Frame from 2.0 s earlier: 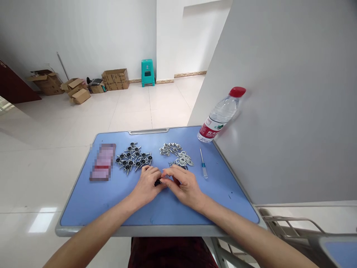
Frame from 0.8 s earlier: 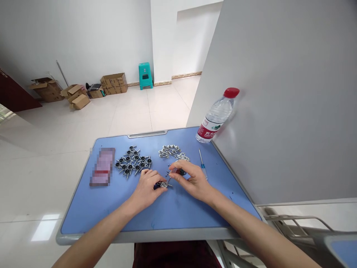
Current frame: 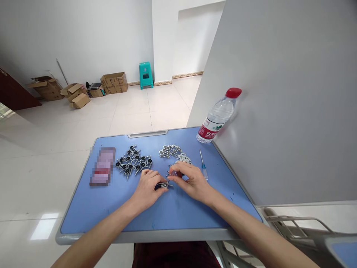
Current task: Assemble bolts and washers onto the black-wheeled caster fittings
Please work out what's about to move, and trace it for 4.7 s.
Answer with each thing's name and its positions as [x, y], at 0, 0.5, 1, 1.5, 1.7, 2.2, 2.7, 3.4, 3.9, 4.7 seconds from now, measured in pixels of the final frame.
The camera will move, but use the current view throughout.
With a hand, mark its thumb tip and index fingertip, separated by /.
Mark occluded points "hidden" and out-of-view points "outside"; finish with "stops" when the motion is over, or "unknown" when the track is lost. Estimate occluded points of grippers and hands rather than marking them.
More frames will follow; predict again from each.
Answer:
black-wheeled caster fitting: [163, 185] [163, 184] [145, 145] [147, 141] stops
black-wheeled caster fitting: hidden hidden hidden hidden hidden hidden [147, 173] [158, 187] stops
left hand: [167, 188]/[166, 185] [165, 184]/[164, 183] [147, 144]/[147, 143] [139, 141]/[141, 139] [133, 147]/[137, 148] [140, 156]/[143, 156] [146, 175]/[149, 172] [154, 187]/[160, 183] stops
right hand: [169, 176]/[171, 178] [176, 169]/[177, 171] [181, 166]/[180, 167] [180, 165]/[180, 167] [179, 167]/[180, 168] [180, 166]/[180, 166] [182, 163]/[182, 163] [197, 153]/[191, 153] [193, 158]/[193, 159] [193, 161]/[192, 163]

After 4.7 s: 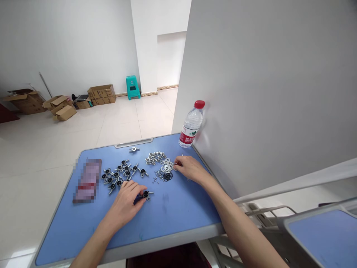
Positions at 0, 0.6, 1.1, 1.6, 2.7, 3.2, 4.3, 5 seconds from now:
silver forked bolt piece: hidden hidden [152, 184] [149, 194] [150, 192] [150, 193] [150, 193] hidden
right hand: [176, 166]/[176, 168] [161, 163]/[160, 162] [158, 181]/[159, 185] [154, 191]/[154, 195] [174, 172]/[172, 174] [175, 173]/[173, 178] [175, 169]/[174, 175] [155, 191]/[155, 195]

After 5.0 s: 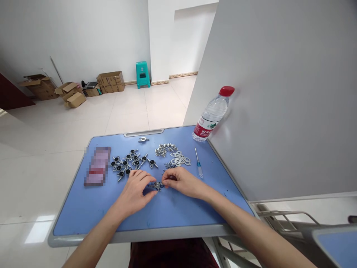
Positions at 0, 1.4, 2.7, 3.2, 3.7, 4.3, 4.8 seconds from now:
silver oval washer plate: hidden hidden [159, 174] [159, 178] [159, 181] [160, 184] [158, 184]
left hand: [154, 189]/[157, 184] [152, 181]/[152, 183] [154, 180]/[157, 178] [157, 182]/[156, 189] [155, 182]/[157, 178] [156, 187]/[160, 182] [158, 187]/[160, 185]
right hand: [165, 182]/[164, 187] [187, 152]/[184, 154] [160, 174]/[162, 177] [162, 182]/[161, 186] [166, 181]/[165, 185] [169, 181]/[167, 187] [164, 180]/[162, 183]

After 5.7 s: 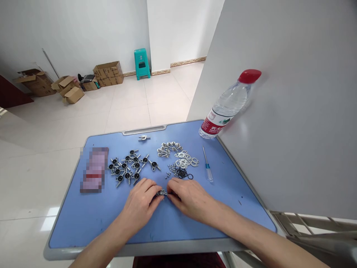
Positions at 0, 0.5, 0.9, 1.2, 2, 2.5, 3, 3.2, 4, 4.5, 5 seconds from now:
blue-handled screwdriver: [208, 166] [208, 166] [208, 166] [208, 166] [208, 166] [208, 166] [196, 148] [191, 156] [187, 167] [190, 166] [180, 168]
right hand: [171, 193]/[171, 196] [187, 170]/[178, 166] [195, 141]/[193, 146] [194, 139]/[192, 140] [210, 153]/[197, 151] [211, 168]/[206, 174] [191, 152]/[196, 147] [183, 159]/[187, 156] [179, 169]/[180, 166] [181, 167]/[183, 165] [174, 169]/[179, 165]

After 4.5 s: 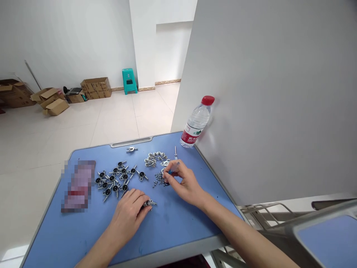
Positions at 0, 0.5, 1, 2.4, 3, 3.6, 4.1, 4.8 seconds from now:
blue-handled screwdriver: [172, 173] [163, 176] [162, 176] [165, 171] [166, 171] [163, 180] [163, 184] [165, 182]
right hand: [165, 175]/[166, 173] [158, 177]/[163, 174] [157, 177]/[162, 174] [161, 172]/[165, 169] [161, 173]/[165, 170] [159, 182]/[162, 180] [159, 188]/[160, 186] [163, 185]/[162, 184]

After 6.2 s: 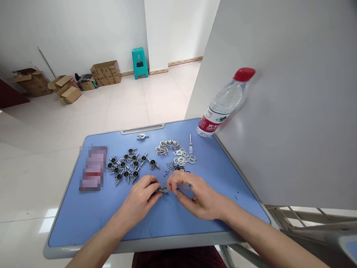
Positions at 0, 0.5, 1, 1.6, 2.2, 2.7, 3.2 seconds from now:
blue-handled screwdriver: [180, 187] [179, 186] [176, 180] [172, 182] [174, 181] [173, 182] [169, 183]
right hand: [179, 192]/[174, 193] [177, 189]/[170, 191] [174, 185]/[168, 186] [171, 185]/[167, 188] [173, 184]/[168, 185] [174, 185]/[168, 186] [169, 185]/[168, 187]

